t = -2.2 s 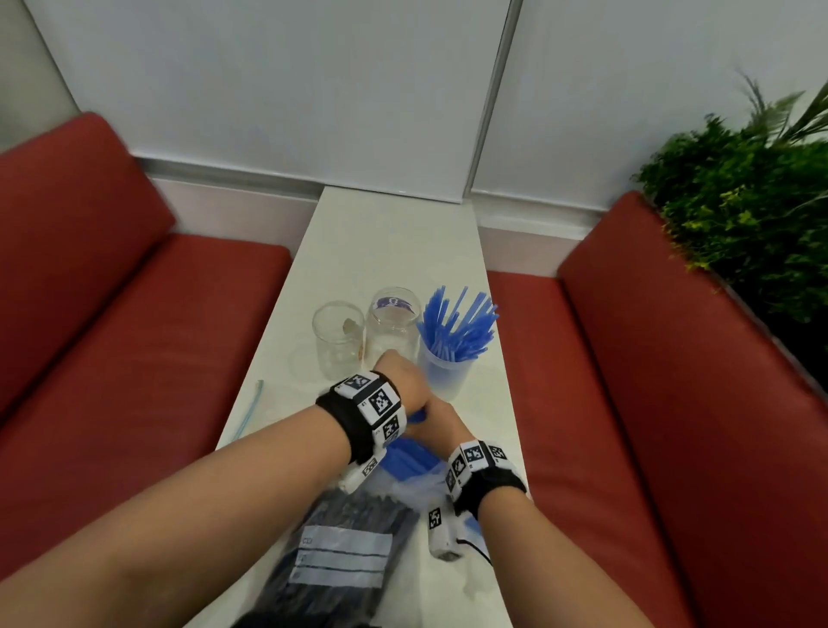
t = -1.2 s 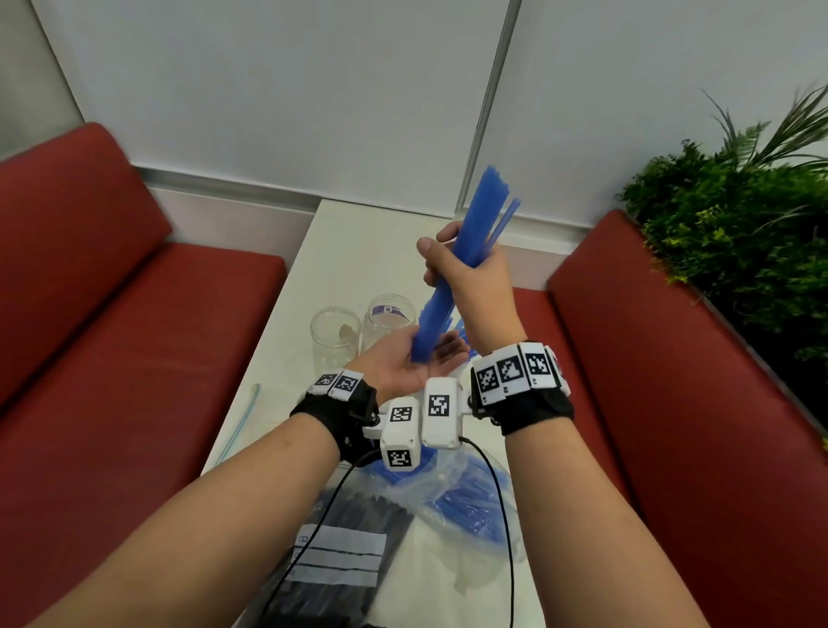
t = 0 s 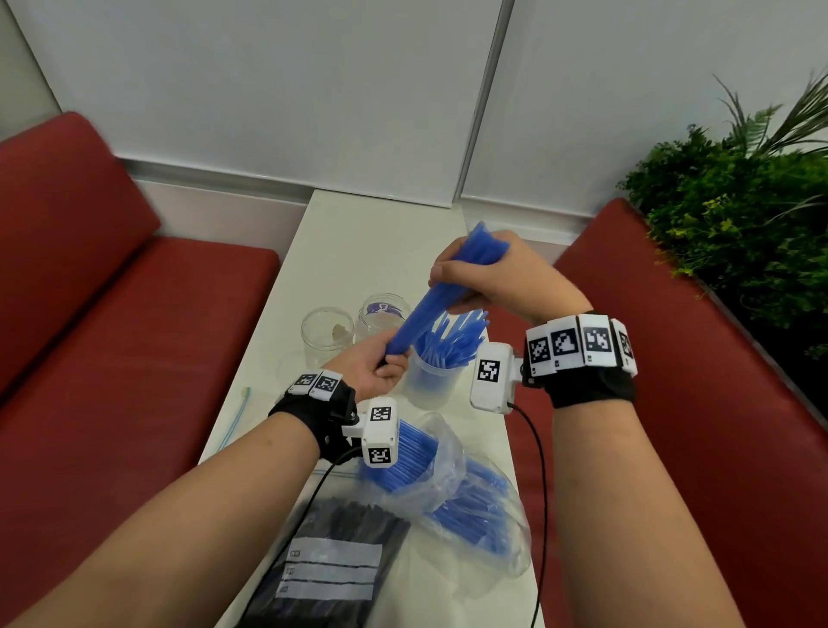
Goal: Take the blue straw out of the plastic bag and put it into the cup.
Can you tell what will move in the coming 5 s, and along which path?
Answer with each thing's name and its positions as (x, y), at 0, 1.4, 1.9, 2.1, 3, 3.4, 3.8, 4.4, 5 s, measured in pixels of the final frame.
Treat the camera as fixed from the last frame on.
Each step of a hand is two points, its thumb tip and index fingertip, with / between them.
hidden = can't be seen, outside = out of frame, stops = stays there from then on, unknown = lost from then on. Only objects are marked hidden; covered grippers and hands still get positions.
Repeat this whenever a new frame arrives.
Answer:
bunch of blue straws: (440, 293) hidden (464, 331) (464, 331) hidden hidden hidden hidden hidden
bunch of blue straws: hidden hidden (418, 418) (426, 398) (479, 274) (461, 293) (452, 285) (450, 323) hidden
left hand: (407, 339)/(407, 343) (398, 427)/(403, 427) (398, 398)/(395, 395) (398, 375)/(393, 370) (409, 313)/(447, 349) (436, 339)/(446, 346) (403, 331)/(403, 337) (420, 411)/(420, 410) (402, 432)/(403, 431)
right hand: (438, 273)/(438, 278) (424, 308)/(438, 287) (420, 391)/(413, 367) (389, 412)/(391, 400) (443, 237)/(478, 269) (430, 249)/(453, 280) (439, 278)/(439, 278) (439, 320)/(445, 323) (431, 297)/(439, 275)

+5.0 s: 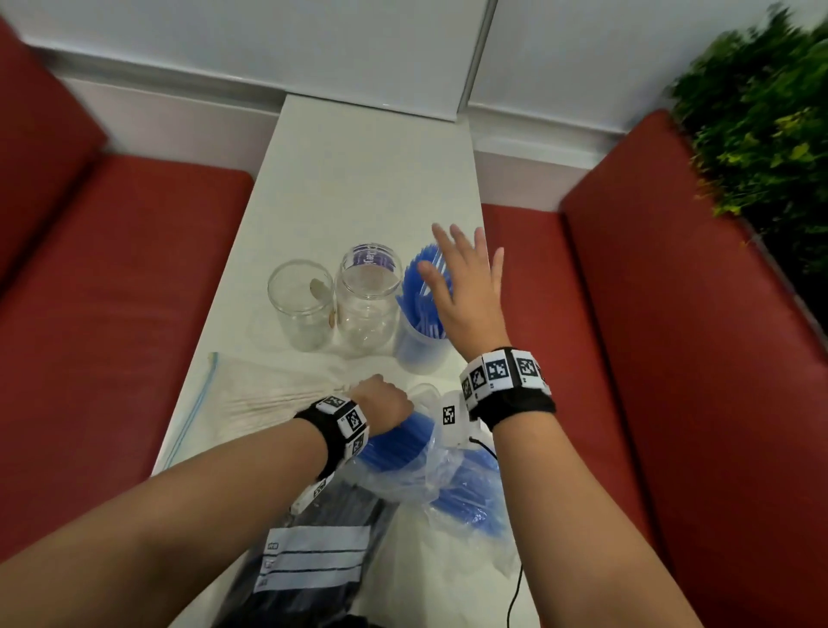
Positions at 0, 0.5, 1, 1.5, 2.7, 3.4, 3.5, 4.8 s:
bunch of blue straws: hidden (410, 417) (455, 343) (498, 273) (491, 243) hidden hidden hidden
left hand: (392, 410)/(393, 406) (392, 397)/(389, 390) (515, 273)/(514, 220) (436, 333)/(462, 348) (380, 330)/(391, 340) (429, 438)/(410, 409) (421, 457)/(410, 407) (518, 317)/(433, 317)
right hand: (427, 261)/(438, 229) (405, 427)/(395, 380) (419, 304)/(429, 333) (452, 223)/(480, 235) (500, 216)/(497, 220) (432, 237)/(445, 202) (413, 256)/(432, 223) (372, 364)/(389, 391)

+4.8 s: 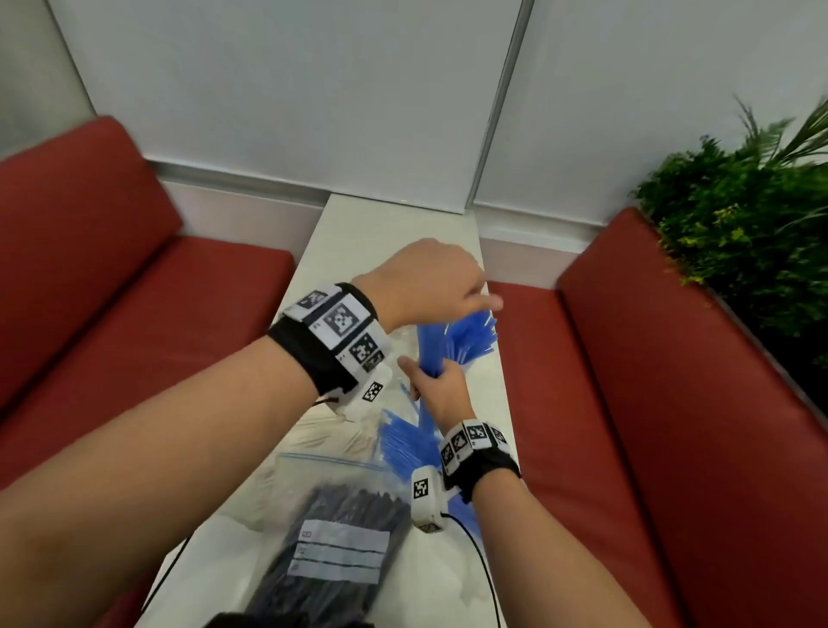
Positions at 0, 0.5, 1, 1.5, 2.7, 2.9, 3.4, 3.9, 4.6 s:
bunch of blue straws: (431, 363) (469, 311) (472, 289) (464, 296) (454, 312) hidden hidden hidden hidden
bunch of blue straws: hidden hidden hidden hidden hidden hidden hidden (423, 421) (416, 357)
left hand: (502, 300)/(449, 304) (417, 257)/(436, 287) (444, 339)/(460, 351) (427, 342)/(431, 351) (424, 398)/(429, 404) (444, 441)/(431, 435) (423, 437)/(421, 441) (420, 411)/(417, 409) (472, 252)/(448, 252)
right hand: (402, 360)/(414, 381) (446, 257)/(471, 282) (444, 245)/(465, 270) (437, 275)/(447, 289) (445, 300)/(461, 287) (439, 287)/(450, 266) (447, 298)/(462, 277) (449, 374)/(440, 350) (393, 353)/(410, 372)

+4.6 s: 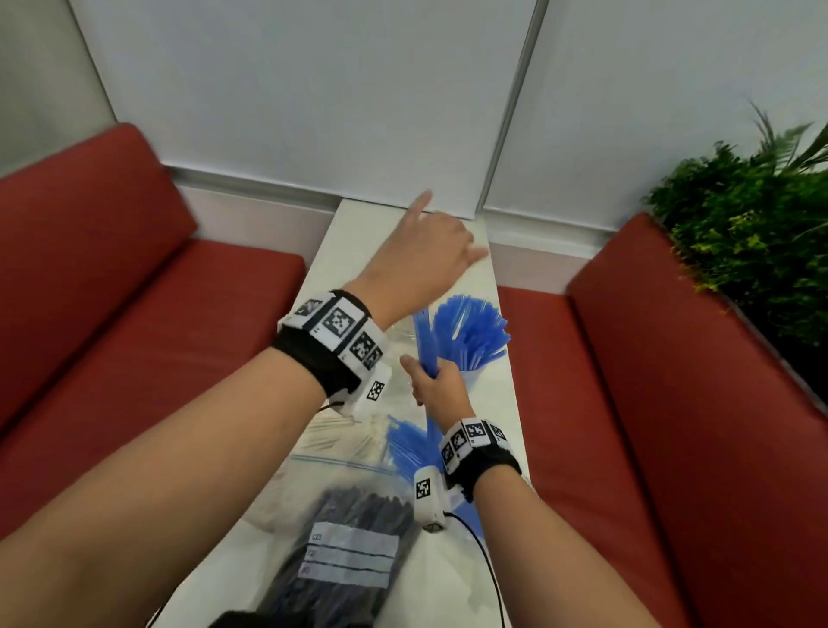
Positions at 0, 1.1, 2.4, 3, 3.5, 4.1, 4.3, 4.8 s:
bunch of blue straws: (428, 363) (471, 292) (466, 320) hidden hidden hidden hidden hidden
bunch of blue straws: hidden hidden hidden hidden (432, 428) (440, 360) (443, 357) (513, 259)
left hand: (486, 259)/(460, 258) (446, 341)/(461, 348) (437, 383)/(439, 391) (423, 455)/(417, 437) (419, 414)/(420, 412) (505, 296)/(455, 296) (526, 277)/(497, 315) (442, 323)/(467, 353)
right hand: (404, 358)/(422, 377) (450, 245)/(468, 264) (459, 321)/(463, 330) (438, 308)/(453, 288) (463, 353)/(443, 342) (411, 346)/(425, 366) (414, 330)/(432, 350) (473, 227)/(495, 262)

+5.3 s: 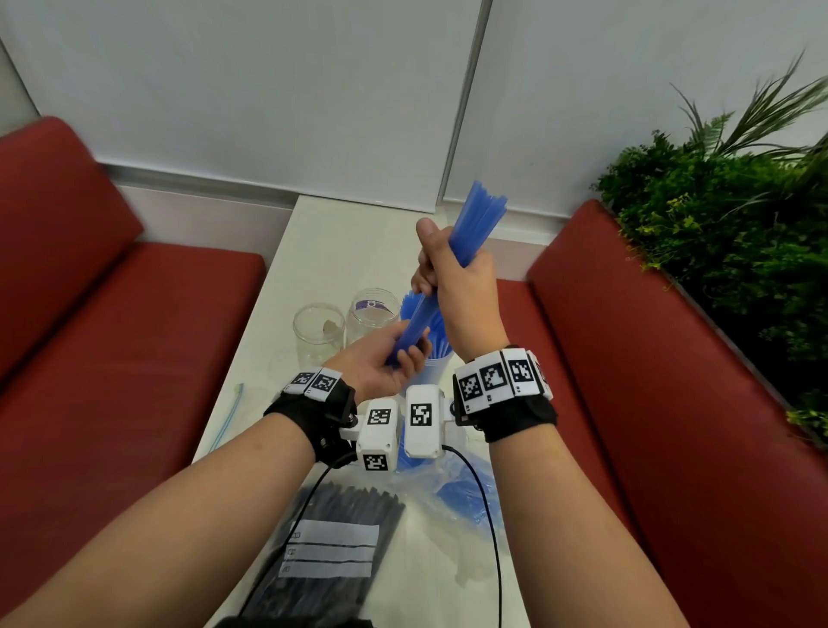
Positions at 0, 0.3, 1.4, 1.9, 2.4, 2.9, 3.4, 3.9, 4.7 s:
bunch of blue straws: (442, 276) (437, 276) (461, 272) (443, 306) hidden hidden hidden hidden hidden
bunch of blue straws: hidden hidden hidden hidden hidden hidden (410, 402) (412, 355) (460, 269)
left hand: (427, 329)/(428, 337) (398, 317)/(396, 322) (385, 361)/(395, 372) (409, 391)/(409, 398) (403, 459)/(401, 424) (395, 422)/(397, 424) (395, 382)/(391, 385) (444, 320)/(420, 311) (431, 327)/(447, 344)
right hand: (420, 225)/(431, 260) (408, 252)/(422, 274) (465, 256)/(463, 264) (433, 293)/(436, 298) (405, 295)/(414, 278) (422, 252)/(437, 221) (422, 326)/(412, 301) (386, 345)/(394, 361) (425, 243)/(444, 273)

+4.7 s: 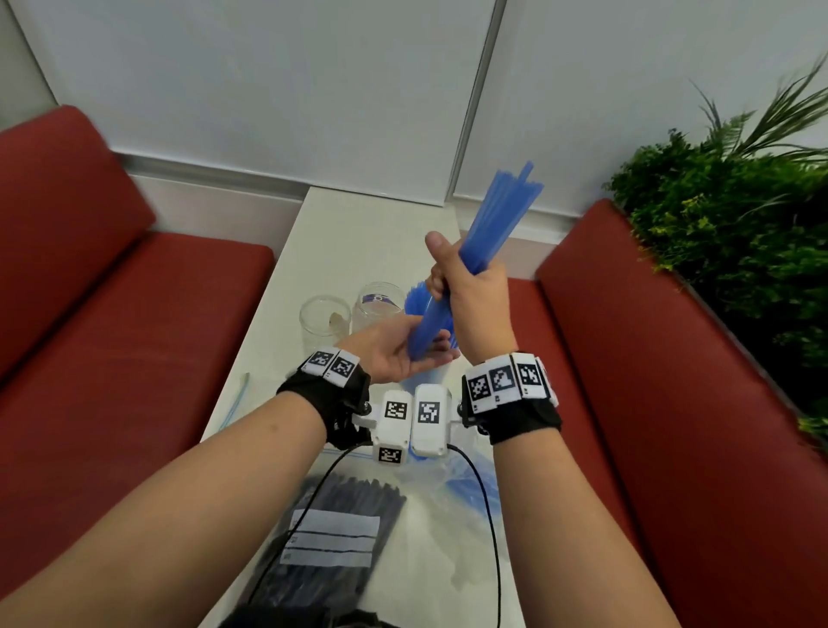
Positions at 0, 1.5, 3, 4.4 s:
bunch of blue straws: (467, 263) (444, 300) hidden hidden
bunch of blue straws: hidden hidden (412, 364) (446, 312)
left hand: (436, 321)/(452, 339) (412, 450)/(412, 411) (483, 279)/(460, 308) (399, 350)/(409, 358)
right hand: (432, 234)/(450, 266) (434, 294)/(441, 286) (381, 328)/(399, 344) (443, 293)/(446, 297)

